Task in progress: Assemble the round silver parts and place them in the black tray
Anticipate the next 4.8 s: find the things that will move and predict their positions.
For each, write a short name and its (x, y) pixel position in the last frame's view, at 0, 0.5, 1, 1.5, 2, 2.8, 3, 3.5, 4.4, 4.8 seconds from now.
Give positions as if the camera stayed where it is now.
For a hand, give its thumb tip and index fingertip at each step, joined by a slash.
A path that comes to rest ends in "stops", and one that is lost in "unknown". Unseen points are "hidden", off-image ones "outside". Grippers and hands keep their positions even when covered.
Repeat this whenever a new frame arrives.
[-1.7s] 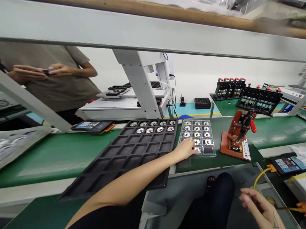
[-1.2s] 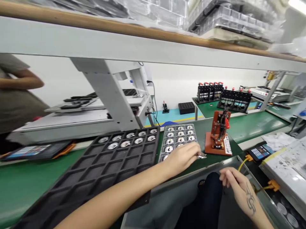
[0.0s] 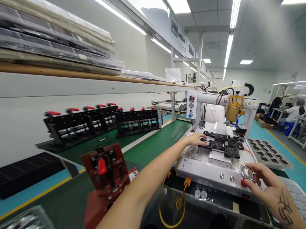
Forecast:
round silver watch case: (247, 172) (216, 144) (205, 143) (203, 140) (203, 140) (203, 140) (203, 140) (203, 140) hidden hidden
round silver watch case: (204, 140) (200, 130) (173, 153) (166, 180) (203, 202) (203, 205) (207, 204) (187, 214) (180, 224) (180, 225)
small round grey cover disc: hidden hidden hidden hidden hidden hidden (226, 205) (204, 212) (181, 226) (181, 227)
clear sheet of round discs: (201, 194) (201, 194) (201, 194) (201, 194) (201, 194) (201, 194) (211, 190) (212, 194) stops
left hand: (208, 145)/(207, 139) (204, 134)/(203, 130) (173, 159)/(175, 149) (169, 182)/(168, 171) (203, 215)/(207, 202) (205, 215)/(205, 203) (208, 212)/(209, 201) (192, 225)/(188, 209) (175, 223)/(183, 210) (175, 224)/(183, 211)
right hand: (244, 179)/(245, 167) (214, 146)/(216, 142) (205, 142)/(207, 144) (253, 168)/(253, 168) (211, 202)/(205, 198) (220, 215)/(218, 216) (227, 205)/(225, 204) (204, 207)/(207, 212) (185, 218)/(187, 228) (184, 219)/outside

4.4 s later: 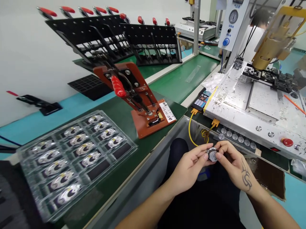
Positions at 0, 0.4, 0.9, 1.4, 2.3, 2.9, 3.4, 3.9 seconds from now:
round silver watch case: (212, 155) (212, 155) (213, 156) (212, 153) (205, 149) (208, 130) (189, 119) (171, 116)
small round grey cover disc: (213, 156) (213, 157) (214, 156) (212, 152) (205, 149) (208, 130) (189, 119) (171, 116)
red-handled toggle press lever: (118, 87) (118, 87) (118, 87) (118, 87) (118, 87) (122, 92) (87, 30) (87, 30)
left hand: (210, 154)/(214, 145) (210, 155)/(214, 146) (211, 157)/(215, 146) (211, 158)/(215, 148) (206, 151)/(205, 150) (142, 97)/(134, 111) outside (157, 122)/(154, 118)
right hand: (218, 153)/(218, 158) (217, 153)/(218, 159) (217, 152)/(219, 160) (214, 154)/(215, 153) (207, 156)/(205, 140) (209, 139)/(208, 126) (188, 125)/(188, 115) (172, 119)/(170, 113)

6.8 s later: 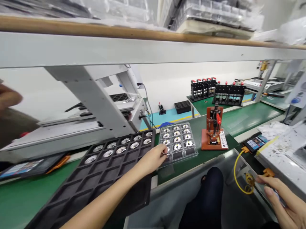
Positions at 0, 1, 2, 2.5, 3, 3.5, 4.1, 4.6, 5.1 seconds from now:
round silver watch case: hidden outside (295, 134) (273, 169) (270, 198) (267, 193) (269, 194) (255, 184) (251, 185)
round silver watch case: (166, 151) outside outside outside outside outside outside hidden hidden
small round grey cover disc: hidden hidden hidden hidden hidden hidden (294, 212) (269, 193) (252, 187)
left hand: (167, 154)/(168, 155) outside (296, 140)/(299, 131) (274, 175)/(278, 166) (266, 203)/(272, 197) (266, 201)/(271, 195) (275, 207)/(270, 190) (255, 179)/(257, 178) (250, 182)/(253, 177)
right hand: (266, 188)/(259, 180) outside outside outside (304, 219)/(297, 212) (275, 203)/(267, 197) (297, 208)/(293, 210) (273, 191)/(273, 201) (258, 185)/(258, 194)

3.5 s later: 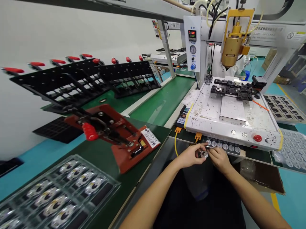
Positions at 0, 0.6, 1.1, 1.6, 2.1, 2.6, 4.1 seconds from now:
round silver watch case: (203, 154) (199, 160) (184, 167) (181, 173) (180, 173) (181, 171) (172, 153)
small round grey cover disc: hidden (214, 157) (197, 161) (182, 173) (181, 174) (181, 170) (172, 153)
red-handled toggle press lever: (90, 132) (90, 132) (90, 132) (90, 132) (90, 132) (90, 132) (92, 140)
left hand: (204, 161)/(205, 153) (205, 167)/(200, 155) (182, 166)/(188, 157) (177, 174)/(183, 161) (179, 174)/(185, 161) (183, 175)/(186, 162) (107, 137)/(96, 158)
right hand: (209, 155)/(205, 154) (214, 155)/(214, 155) (199, 158)/(203, 163) (187, 167)/(191, 171) (186, 168)/(190, 172) (187, 168)/(193, 172) (178, 157)/(172, 148)

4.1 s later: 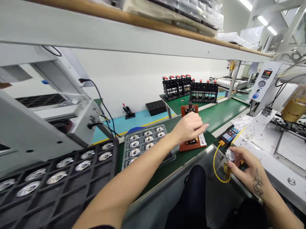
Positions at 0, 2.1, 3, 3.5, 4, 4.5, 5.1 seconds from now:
round silver watch case: (230, 155) (190, 142) hidden hidden hidden hidden hidden
round silver watch case: hidden (75, 160) (99, 171) (99, 171) (99, 171) hidden hidden
round silver watch case: (296, 127) (296, 127) (296, 127) (296, 127) (296, 127) (296, 127) (279, 131)
round silver watch case: (165, 149) (165, 149) (165, 149) (163, 149) (211, 153) (263, 161) outside
small round grey cover disc: (230, 155) (190, 141) hidden hidden hidden hidden hidden
left hand: (208, 124)/(197, 132) (76, 163)/(75, 166) (165, 150)/(161, 152) (163, 149)/(161, 149) (204, 152)/(206, 153) (261, 162)/(266, 164) (273, 135)/(274, 130)

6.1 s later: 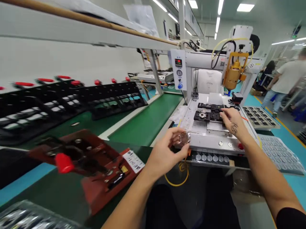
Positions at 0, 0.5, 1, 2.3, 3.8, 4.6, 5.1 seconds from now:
round silver watch case: (183, 138) (225, 169) (219, 171) (202, 174) (188, 190) (179, 186) (172, 195)
small round grey cover disc: hidden hidden hidden (215, 171) (194, 190) (184, 183) (179, 189)
left hand: (187, 146)/(184, 133) (224, 176)/(226, 168) (219, 179)/(222, 171) (206, 179)/(202, 169) (192, 190)/(196, 179) (185, 188)/(184, 183) (179, 189)/(179, 188)
right hand: (220, 117)/(220, 115) (246, 153)/(248, 156) (226, 167)/(223, 163) (215, 169)/(217, 171) (196, 185)/(200, 191) (185, 182)/(189, 180) (181, 200)/(174, 183)

